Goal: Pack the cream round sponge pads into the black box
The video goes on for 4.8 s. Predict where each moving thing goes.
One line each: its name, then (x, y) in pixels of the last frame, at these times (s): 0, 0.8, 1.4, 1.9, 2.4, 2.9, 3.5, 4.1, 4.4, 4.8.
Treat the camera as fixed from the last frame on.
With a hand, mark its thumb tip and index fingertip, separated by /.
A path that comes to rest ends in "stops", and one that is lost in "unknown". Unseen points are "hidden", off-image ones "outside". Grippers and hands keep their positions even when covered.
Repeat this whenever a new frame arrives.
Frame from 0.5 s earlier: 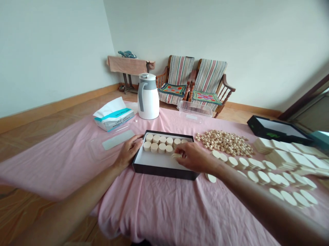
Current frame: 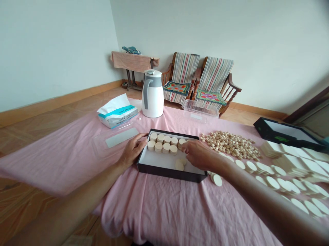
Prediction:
stack of cream round sponge pads: (179, 165) (179, 160) (181, 163) (175, 156) (170, 150) (173, 159) (177, 169) (180, 168) (182, 166) (175, 150)
right hand: (190, 157)/(183, 156) (183, 162)/(176, 158) (156, 144)/(151, 139) (187, 164)/(180, 161) (171, 156)/(167, 150) (155, 143)/(156, 140) (184, 174)/(174, 174) (184, 173)/(178, 169) (186, 169)/(180, 166) (177, 154)/(169, 147)

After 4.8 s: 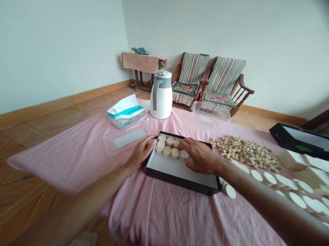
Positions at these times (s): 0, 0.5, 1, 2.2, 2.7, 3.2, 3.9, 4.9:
small bunch of cream round sponge pads: (230, 191) (230, 191) (230, 191) (228, 180) (226, 179) (203, 151) (172, 145) (189, 146)
right hand: (187, 159)/(179, 150) (184, 161)/(179, 164) (218, 149)/(208, 149) (229, 184)/(225, 180) (226, 183)/(222, 181) (204, 155)/(200, 152) (172, 149)/(170, 146) (189, 149)/(184, 144)

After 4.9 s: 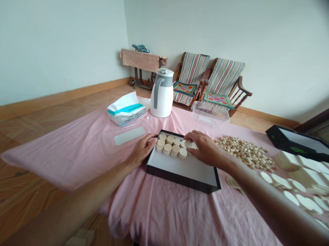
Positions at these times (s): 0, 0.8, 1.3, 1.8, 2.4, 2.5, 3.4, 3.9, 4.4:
small bunch of cream round sponge pads: (189, 145) (170, 140) (167, 148) stops
stack of cream round sponge pads: hidden (233, 165) (233, 165) (233, 165) (233, 165) (234, 164) (231, 164) (231, 162) (196, 165)
right hand: (190, 148)/(185, 143) (176, 143)/(169, 143) (165, 149)/(161, 143) (175, 149)/(170, 150) (242, 169)/(235, 160) (239, 170)/(232, 159) (230, 169)/(232, 164) (234, 165)/(233, 163) (200, 168)/(198, 164)

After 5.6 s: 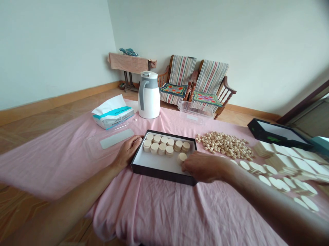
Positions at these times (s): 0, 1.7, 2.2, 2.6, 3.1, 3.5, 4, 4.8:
stack of cream round sponge pads: (182, 159) (177, 151) stops
stack of cream round sponge pads: (224, 160) (224, 160) (224, 160) (222, 160) (220, 160) (218, 153) (189, 156) (184, 162)

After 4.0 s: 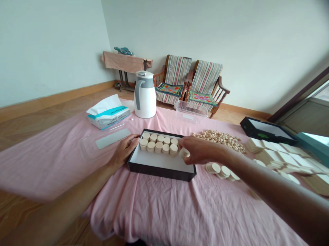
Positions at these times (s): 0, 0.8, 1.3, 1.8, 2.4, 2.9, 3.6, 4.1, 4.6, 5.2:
stack of cream round sponge pads: (184, 153) (180, 159) (181, 158) (180, 155) (180, 150) (187, 147) (197, 144) stops
left hand: (141, 139)/(143, 136) (140, 139)/(143, 136) (140, 140)/(143, 136) (140, 140)/(143, 136) (140, 139)/(143, 137) (140, 140)/(143, 136) (141, 147)/(150, 140) (159, 140)/(163, 134) (162, 135)/(160, 130) (161, 135)/(158, 130)
right hand: (188, 161)/(181, 153) (184, 163)/(182, 161) (190, 164)/(188, 171) (190, 166)/(188, 171) (187, 163)/(184, 166) (174, 152)/(170, 149) (224, 154)/(218, 152) (235, 158)/(229, 156) (228, 164)/(224, 157) (220, 167)/(218, 159)

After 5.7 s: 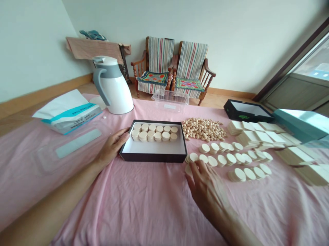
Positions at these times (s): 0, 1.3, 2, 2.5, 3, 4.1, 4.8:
single cream round sponge pad: (189, 170) (191, 178) stops
small bunch of cream round sponge pads: (205, 148) (205, 148) (205, 148) (205, 148) hidden (196, 147) (192, 146)
right hand: (193, 173)/(187, 165) (190, 155)/(195, 157) (189, 159)/(190, 159) (207, 149)/(204, 149) (196, 153)/(201, 149) (198, 151)/(192, 144) (194, 151)/(190, 141)

